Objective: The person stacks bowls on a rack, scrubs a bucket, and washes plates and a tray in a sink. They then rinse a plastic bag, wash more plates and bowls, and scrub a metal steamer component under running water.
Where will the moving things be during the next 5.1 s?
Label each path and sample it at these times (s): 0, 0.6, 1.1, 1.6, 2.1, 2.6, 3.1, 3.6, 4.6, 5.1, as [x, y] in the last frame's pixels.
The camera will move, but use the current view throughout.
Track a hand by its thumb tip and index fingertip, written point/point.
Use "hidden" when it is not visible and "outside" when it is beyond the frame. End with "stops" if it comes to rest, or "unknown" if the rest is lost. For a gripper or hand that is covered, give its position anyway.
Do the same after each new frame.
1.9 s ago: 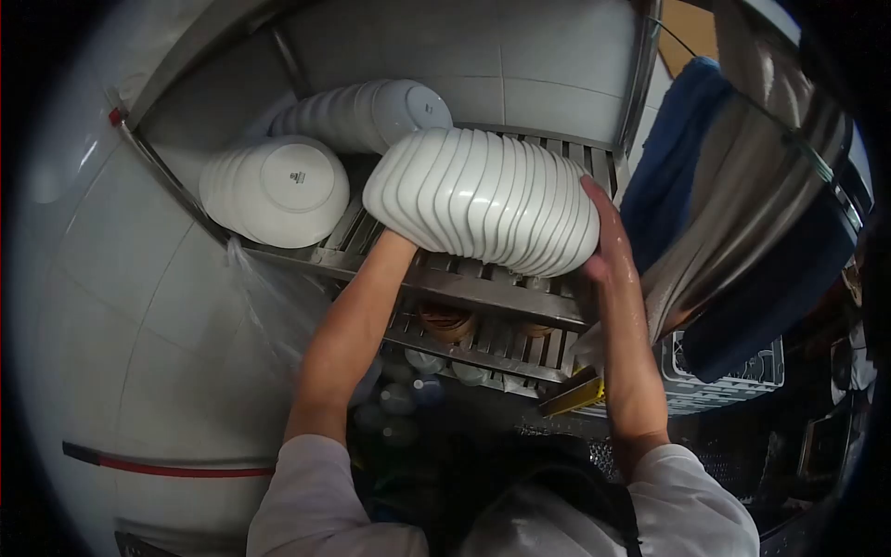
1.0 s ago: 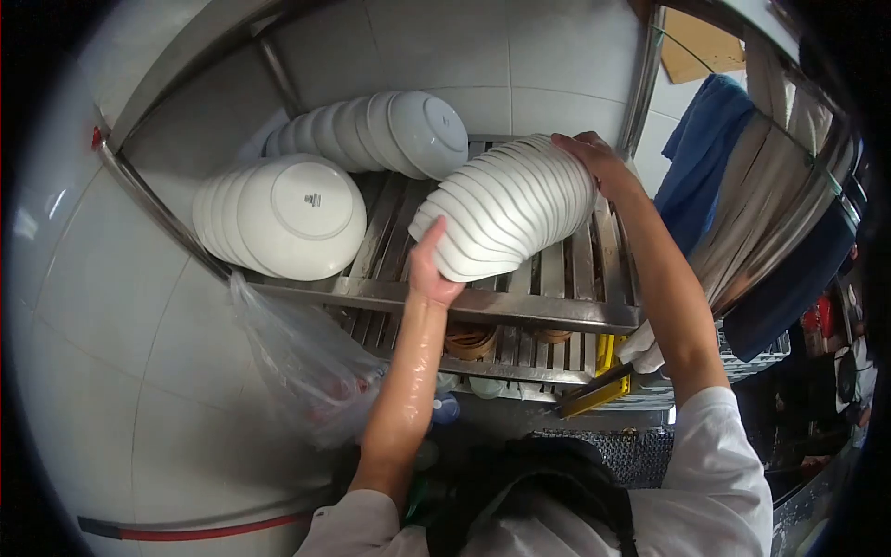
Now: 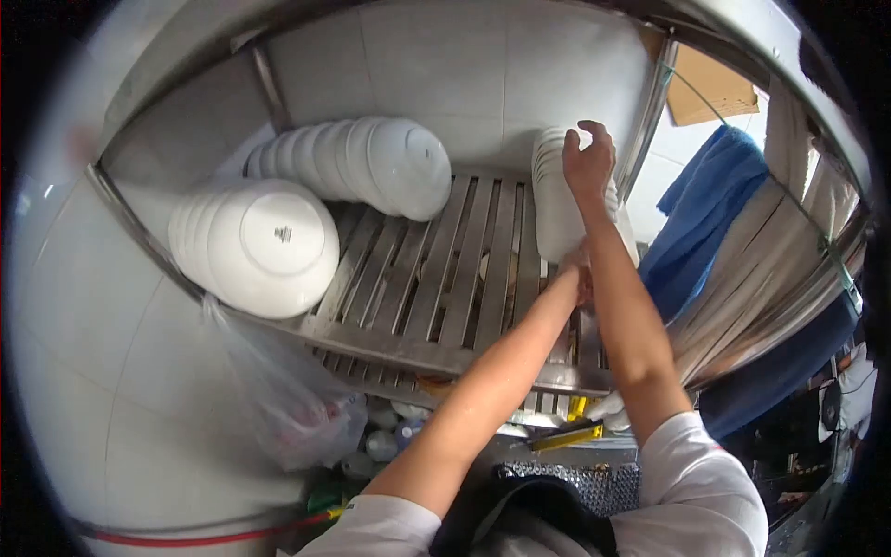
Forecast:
stack of white squarish dishes: [562, 202] outside hidden hidden hidden hidden hidden hidden hidden hidden
left hand: [585, 236]/[605, 256] [436, 473]/[439, 461] outside outside outside outside outside outside unknown
right hand: [574, 132]/[584, 125] outside outside outside unknown

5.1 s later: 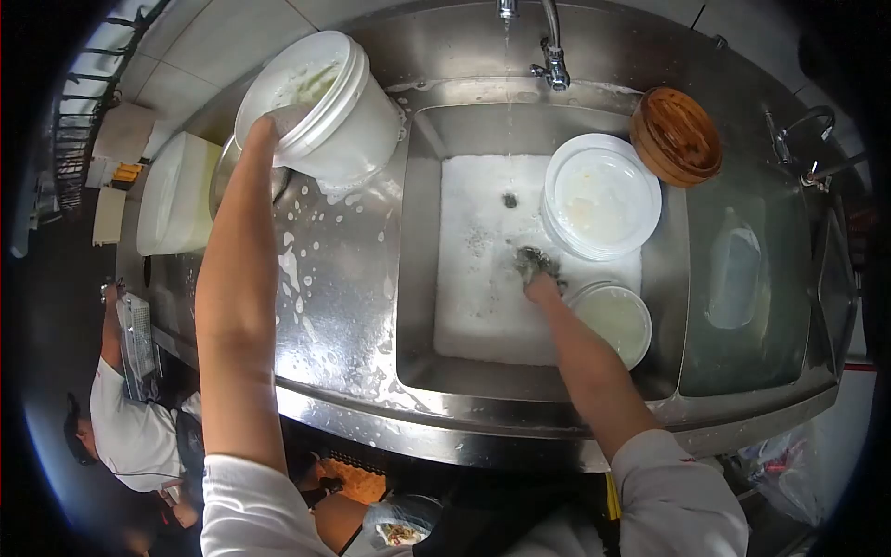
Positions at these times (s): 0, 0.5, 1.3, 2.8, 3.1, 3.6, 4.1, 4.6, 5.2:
large round white plate: hidden [479, 281] [669, 286] [742, 248] [747, 259] [749, 283] [743, 304] [715, 298] [854, 349]
blue and green sponge: [289, 75] [262, 63] [610, 292] [727, 313] [346, 161] [299, 101] [288, 100] [288, 100] hidden
left hand: [329, 124]/[339, 109] [276, 55]/[269, 48] [641, 320]/[629, 284] [754, 310]/[761, 307] [330, 170]/[380, 122] [403, 73]/[379, 54] [693, 320]/[689, 305] [684, 350]/[679, 342] [711, 325]/[707, 304]
right hand: [526, 287]/[534, 281] [495, 302]/[508, 280] [727, 308]/[711, 293] [746, 291]/[740, 283] [748, 300]/[740, 294] [746, 319]/[738, 313] [747, 326]/[735, 318] [729, 308]/[728, 300] unknown

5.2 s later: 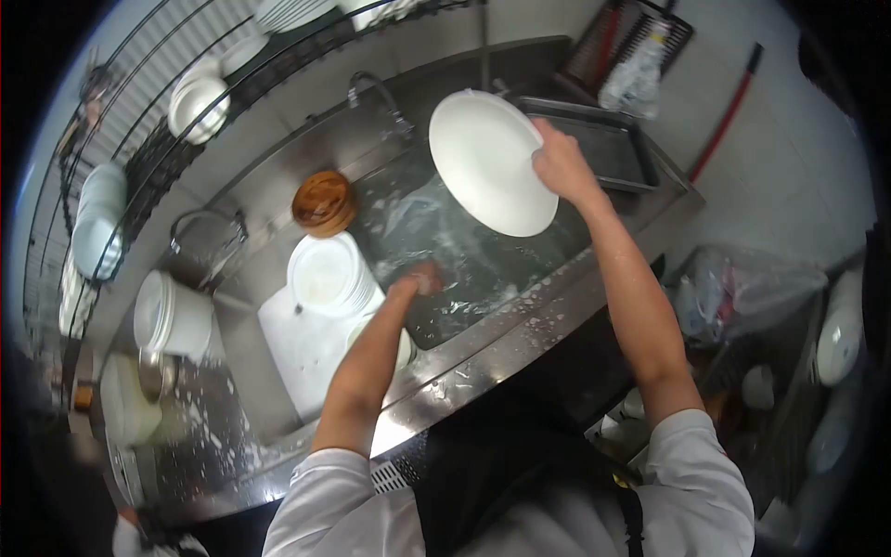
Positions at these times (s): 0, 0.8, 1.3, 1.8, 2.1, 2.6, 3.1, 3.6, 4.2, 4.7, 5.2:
large round white plate: [493, 163] [791, 323] [848, 356] [837, 352] [837, 355] [831, 368] hidden hidden hidden hidden hidden
clear plastic bag of yellow detergent: hidden hidden hidden hidden hidden hidden [680, 336] [676, 326] [691, 328] [704, 309] [671, 340]
left hand: [440, 285]/[434, 274] [778, 324]/[789, 330] [850, 348]/[854, 340] [843, 334]/[844, 330] [840, 330]/[831, 330] [673, 256]/[683, 248] [662, 255]/[667, 247] [664, 266]/[667, 258] [659, 254]/[665, 244] [667, 253]/[679, 244] [595, 348]/[594, 307]
right hand: [540, 151]/[529, 126] [824, 371]/[810, 357] [801, 415]/[799, 413] [800, 414]/[798, 413] [802, 414]/[799, 412] [700, 370]/[698, 368] [657, 359]/[653, 362] [670, 338]/[667, 340] [701, 341]/[699, 340] [711, 334]/[709, 335] [780, 335]/[779, 323]

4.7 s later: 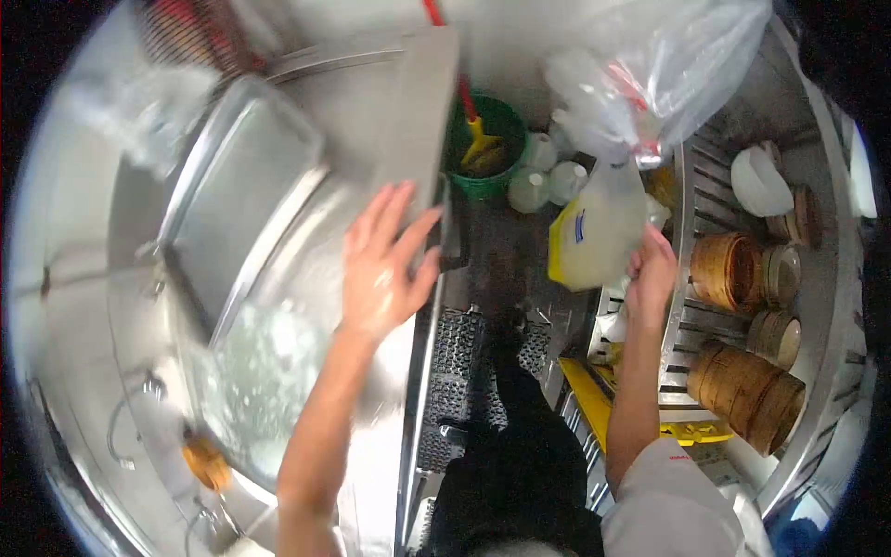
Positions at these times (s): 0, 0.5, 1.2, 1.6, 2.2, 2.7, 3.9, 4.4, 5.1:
clear plastic bag of yellow detergent: [601, 226] outside outside outside outside outside outside outside outside
left hand: [424, 253]/[431, 210] outside/[358, 514] outside outside outside outside outside outside outside

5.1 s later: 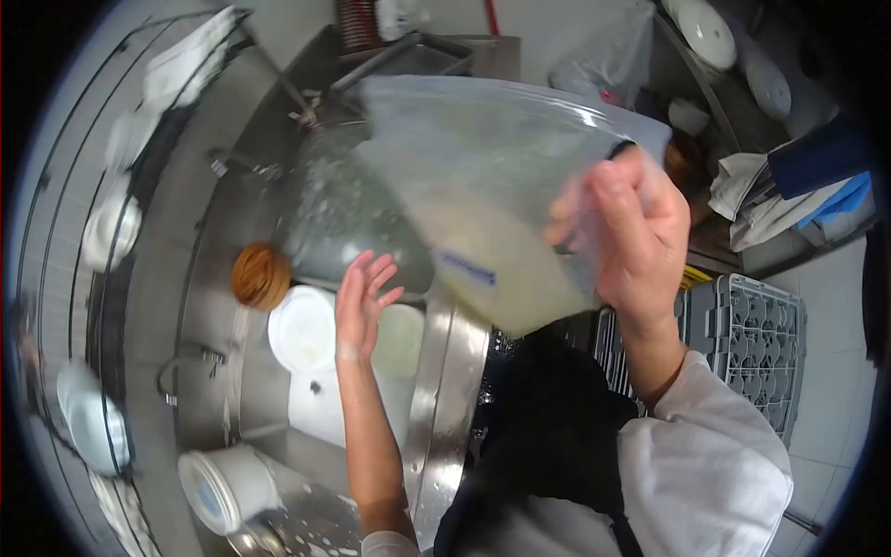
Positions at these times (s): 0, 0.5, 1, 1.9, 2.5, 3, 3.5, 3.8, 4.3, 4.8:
clear plastic bag of yellow detergent: [501, 209] [612, 128] [599, 131] [594, 140] [598, 140] [590, 126] hidden hidden hidden hidden
rectangular metal tray: [404, 63] [404, 63] [404, 63] [404, 63] [404, 63] [404, 63] [402, 78] [403, 90] [388, 117] [319, 269]
left hand: [354, 271]/[370, 252] [528, 110]/[511, 89] [519, 112]/[500, 92] [519, 112]/[494, 94] [520, 112]/[494, 94] [516, 103]/[498, 87] [370, 116]/[354, 119] [373, 120]/[362, 124] [357, 164]/[344, 163] [285, 392]/[276, 385]
right hand: [604, 168]/[589, 202] [628, 137]/[623, 144] [608, 155]/[609, 160] [600, 160]/[602, 163] [604, 161]/[607, 163] [574, 163]/[572, 168] [491, 40]/[489, 41] [450, 50]/[448, 49] [442, 65]/[437, 64] [377, 172]/[365, 171]

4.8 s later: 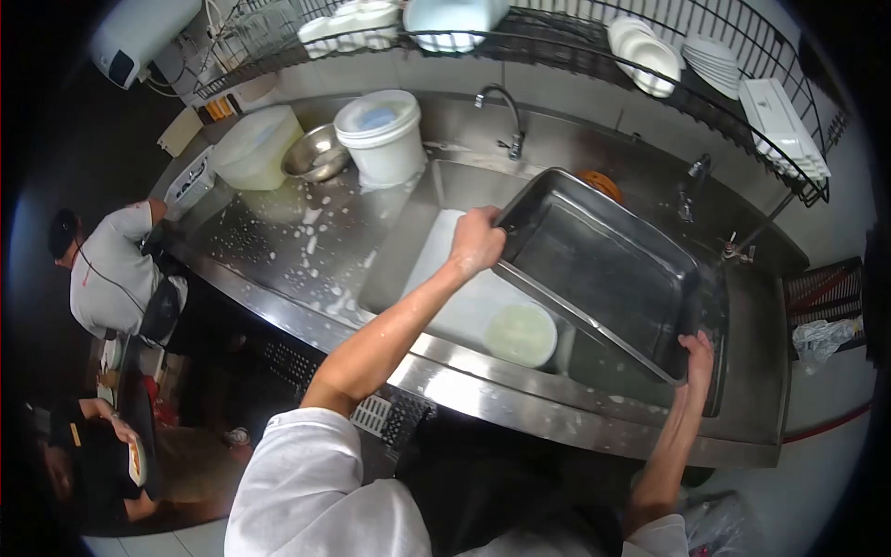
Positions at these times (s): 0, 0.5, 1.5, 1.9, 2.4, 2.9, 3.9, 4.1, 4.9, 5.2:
rectangular metal tray: [601, 272] [434, 176] [427, 168] [479, 242] [584, 278] [744, 424] [825, 392] [823, 389] [833, 392] [833, 392]
spray nozzle wrapped in plastic: [824, 340] [824, 340] [824, 340] [824, 340] [824, 340] [824, 340] [824, 340] [824, 340] [822, 340] [814, 261]
left hand: [497, 233]/[502, 222] [317, 158]/[322, 159] [308, 158]/[316, 164] [364, 225]/[370, 228] [456, 282]/[460, 288] [620, 364]/[625, 364] [749, 399]/[757, 379] [749, 398]/[757, 378] [749, 394]/[756, 376] [702, 391]/[711, 375]
right hand: [684, 338]/[685, 324] [535, 202]/[542, 202] [518, 173]/[523, 170] [572, 253]/[574, 250] [681, 211]/[687, 222] unknown

